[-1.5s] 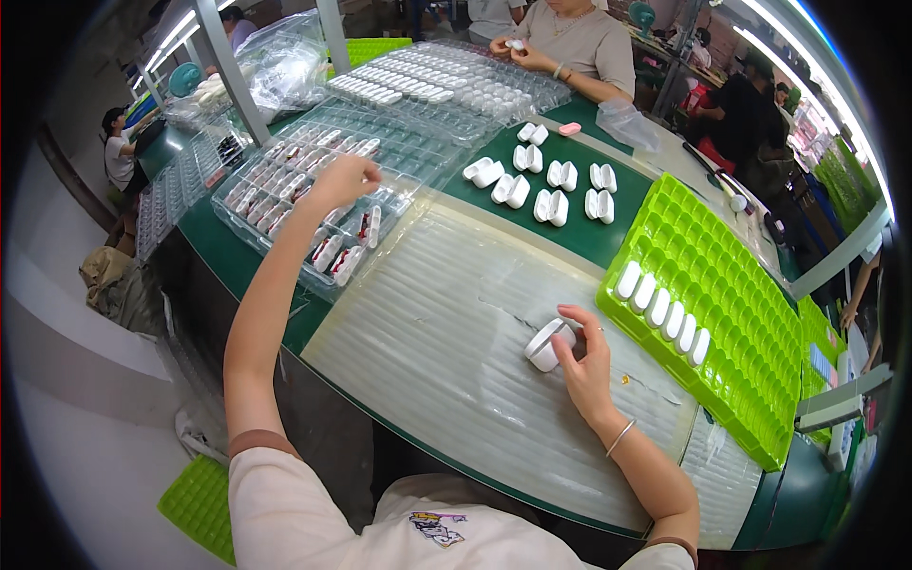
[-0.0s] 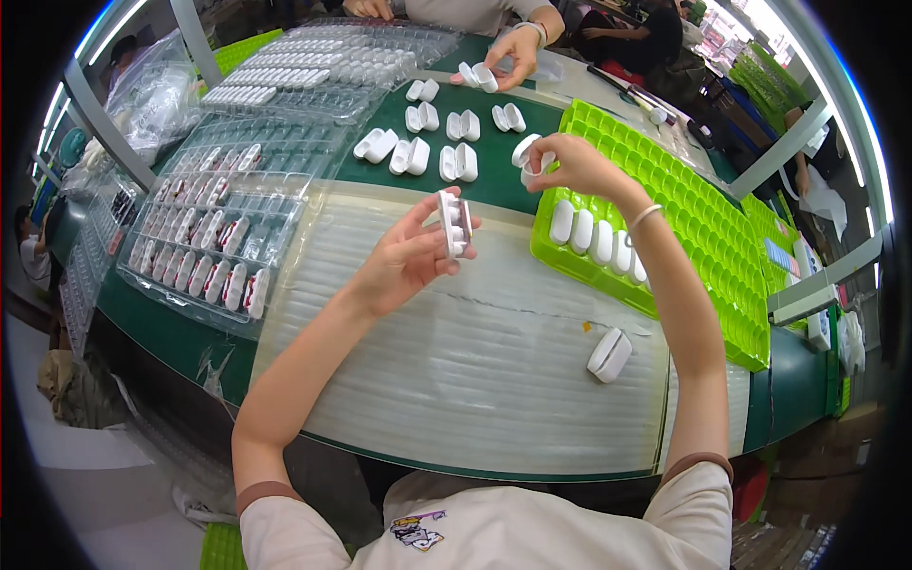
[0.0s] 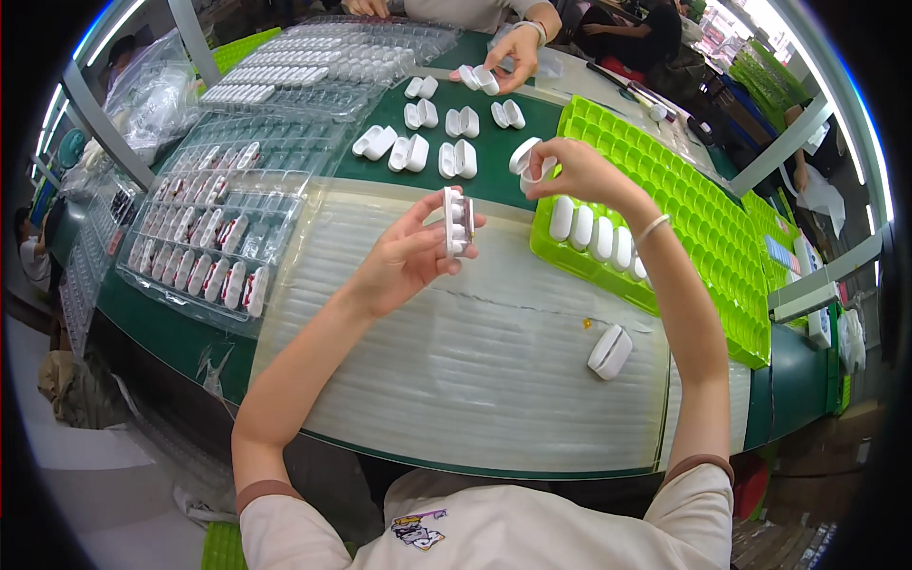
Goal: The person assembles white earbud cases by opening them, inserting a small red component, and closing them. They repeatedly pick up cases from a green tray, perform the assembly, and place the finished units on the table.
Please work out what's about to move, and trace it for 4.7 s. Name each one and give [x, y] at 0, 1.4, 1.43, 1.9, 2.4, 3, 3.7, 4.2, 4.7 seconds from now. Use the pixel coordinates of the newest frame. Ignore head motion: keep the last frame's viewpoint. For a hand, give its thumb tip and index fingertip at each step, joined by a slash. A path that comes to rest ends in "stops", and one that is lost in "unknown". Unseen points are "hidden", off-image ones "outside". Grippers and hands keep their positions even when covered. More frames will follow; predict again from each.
white earbud case: [530, 162] [512, 319] [511, 320] [515, 302] [512, 302] [514, 306] [522, 301] [520, 303] [534, 326]
white and red case insert: [457, 222] [499, 296] [498, 295] [514, 313] [521, 318] [511, 306] [515, 317] [511, 316] [515, 345]
left hand: [446, 225]/[465, 193] [488, 311]/[495, 254] [489, 311]/[493, 252] [495, 329]/[502, 280] [495, 337]/[521, 299] [495, 323]/[517, 301] [493, 326]/[510, 313] [488, 322]/[505, 311] [490, 346]/[504, 335]
right hand: [532, 199]/[542, 178] [488, 340]/[500, 293] [488, 341]/[500, 293] [490, 348]/[501, 300] [490, 351]/[499, 300] [489, 346]/[502, 296] [489, 335]/[526, 283] [488, 330]/[522, 285] [505, 391]/[505, 259]

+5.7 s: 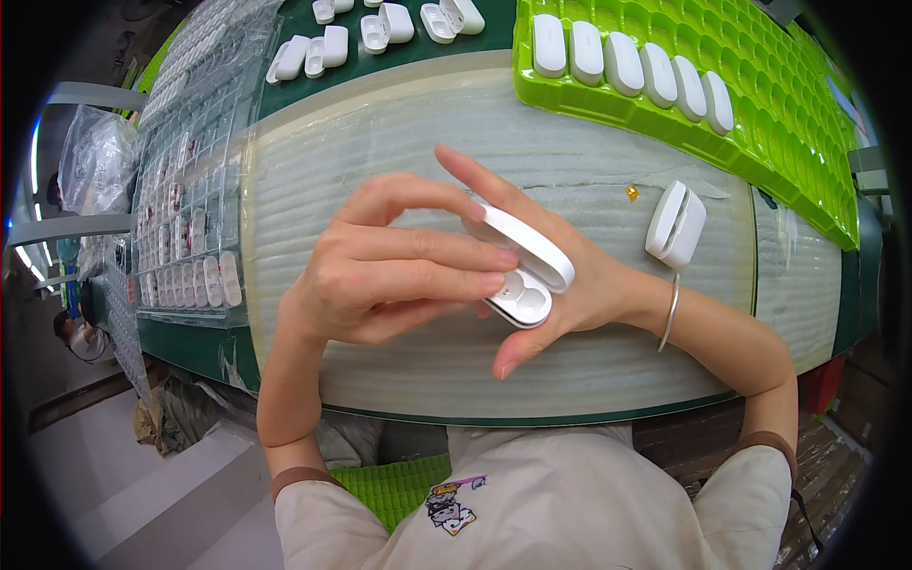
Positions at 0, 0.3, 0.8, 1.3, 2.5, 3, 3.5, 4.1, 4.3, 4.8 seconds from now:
white earbud case: [519, 268] [523, 238] [511, 234] [455, 238] [430, 243] [484, 198] [500, 191] [480, 244] [470, 251] [475, 204]
white and red case insert: [513, 294] [525, 257] [522, 234] hidden [482, 216] [511, 205] [505, 208] [499, 256] [482, 268] [491, 222]
left hand: [468, 305]/[490, 278] [497, 259]/[502, 245] [478, 248]/[493, 216] [505, 241]/[459, 217] [504, 244]/[453, 229] [467, 205]/[437, 195] [472, 219]/[433, 187] [486, 309]/[484, 284] [424, 358]/[340, 252] [394, 176]/[446, 148]
right hand: [495, 383]/[449, 149] [508, 363]/[465, 126] [508, 316]/[472, 122] [493, 116]/[498, 169] [479, 166]/[503, 212] [498, 228]/[510, 147] [490, 237]/[525, 128] [486, 297]/[479, 161] [487, 301]/[486, 175] [491, 266]/[507, 120]

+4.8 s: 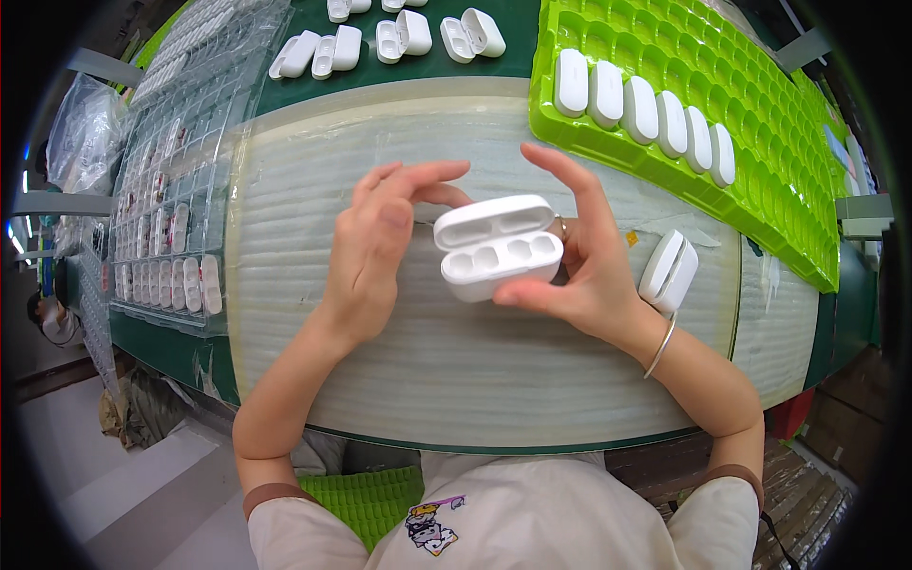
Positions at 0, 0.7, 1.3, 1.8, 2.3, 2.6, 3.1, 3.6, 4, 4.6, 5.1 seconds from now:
white earbud case: [497, 248] [503, 240] [490, 240] [712, 200] [751, 164] [744, 168] stops
white earbud case: [472, 36] [472, 36] [472, 36] [472, 36] [472, 36] [472, 36] [475, 28] [452, 238] [484, 246] [509, 315] [508, 326]
white and red case insert: [160, 231] [160, 231] [160, 231] [160, 231] [160, 231] [160, 231] [165, 223] [274, 161] [455, 226] [504, 338] [504, 348]
left hand: [412, 205]/[460, 177] [504, 281]/[502, 203] [465, 218]/[487, 236] [475, 279]/[490, 175] [473, 233]/[484, 167] [345, 158]/[331, 102] [168, 225]/[161, 229] [254, 169]/[268, 157] [438, 245]/[441, 228] [464, 338]/[470, 324] [464, 347]/[475, 332]
right hand: [496, 303]/[526, 157] [509, 236]/[513, 152] [552, 187]/[490, 181] [704, 222]/[693, 184] [747, 172]/[730, 145] [680, 84]/[656, 55] [508, 39]/[497, 24] [472, 269]/[475, 245] [477, 276]/[484, 224] [493, 416]/[451, 201] [487, 423]/[449, 225]

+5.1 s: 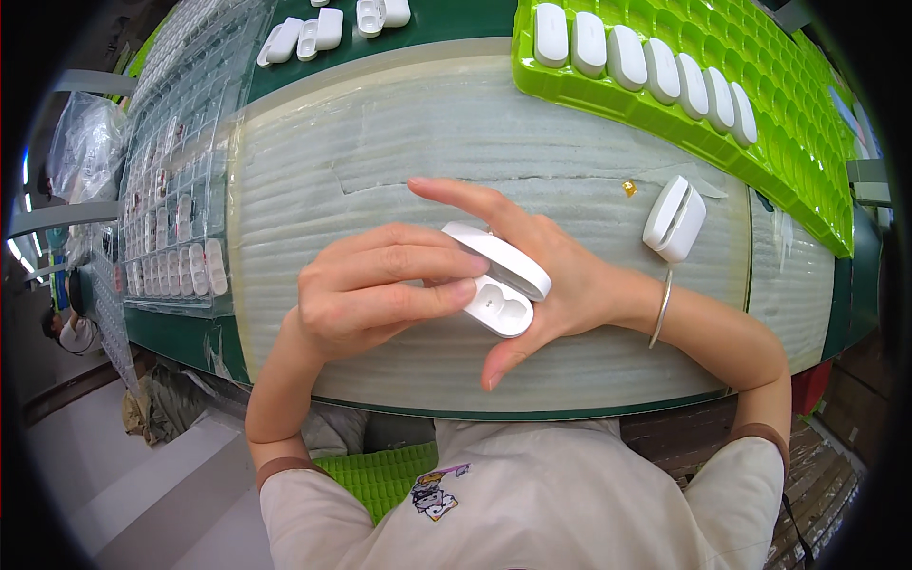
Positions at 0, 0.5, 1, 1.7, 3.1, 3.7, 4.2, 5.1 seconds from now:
white earbud case: [497, 279] [496, 281] [501, 254] [406, 254] [442, 309] [415, 219] [789, 137] hidden
white and red case insert: [493, 302] [492, 305] [499, 280] hidden [447, 338] [441, 224] hidden hidden
left hand: [455, 304]/[463, 286] [449, 308]/[465, 287] [458, 258]/[468, 254] [469, 244]/[413, 238] [428, 294]/[353, 288] [387, 291]/[407, 161] [146, 180]/[146, 133] [199, 205]/[185, 215]
right hand: [482, 385]/[425, 177] [481, 385]/[425, 184] [505, 398]/[448, 141] [405, 138]/[446, 178] [467, 348]/[415, 270] [456, 271]/[465, 110] [793, 145]/[783, 121] outside

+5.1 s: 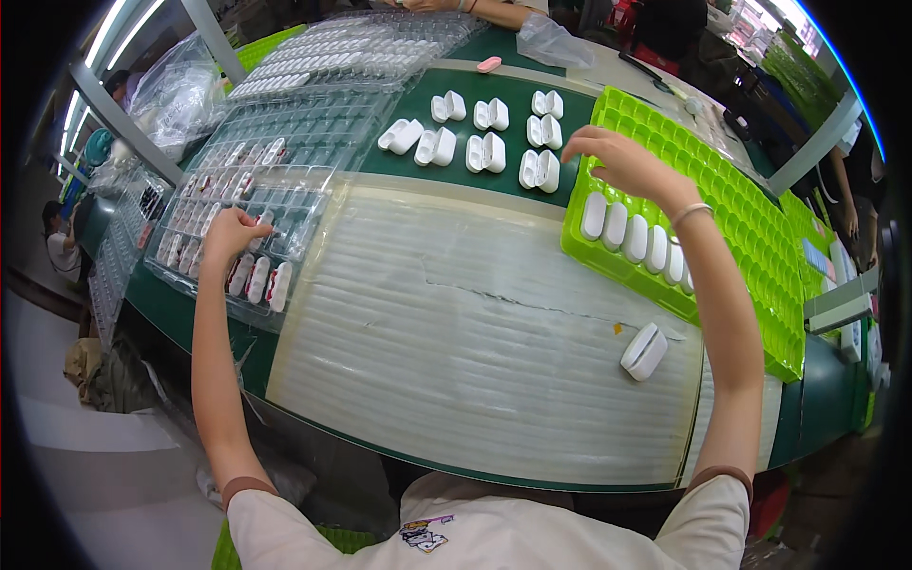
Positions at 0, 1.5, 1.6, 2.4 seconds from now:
white earbud case: [539, 171] [497, 321] [495, 322] [502, 319]
white and red case insert: [261, 228] [481, 290] [479, 287] [488, 296]
left hand: [266, 228]/[250, 228] [482, 301]/[481, 276] [478, 298]/[478, 272] [483, 308]/[484, 289]
right hand: [605, 176]/[588, 163] [496, 334]/[500, 295] [495, 335]/[498, 296] [502, 333]/[507, 292]

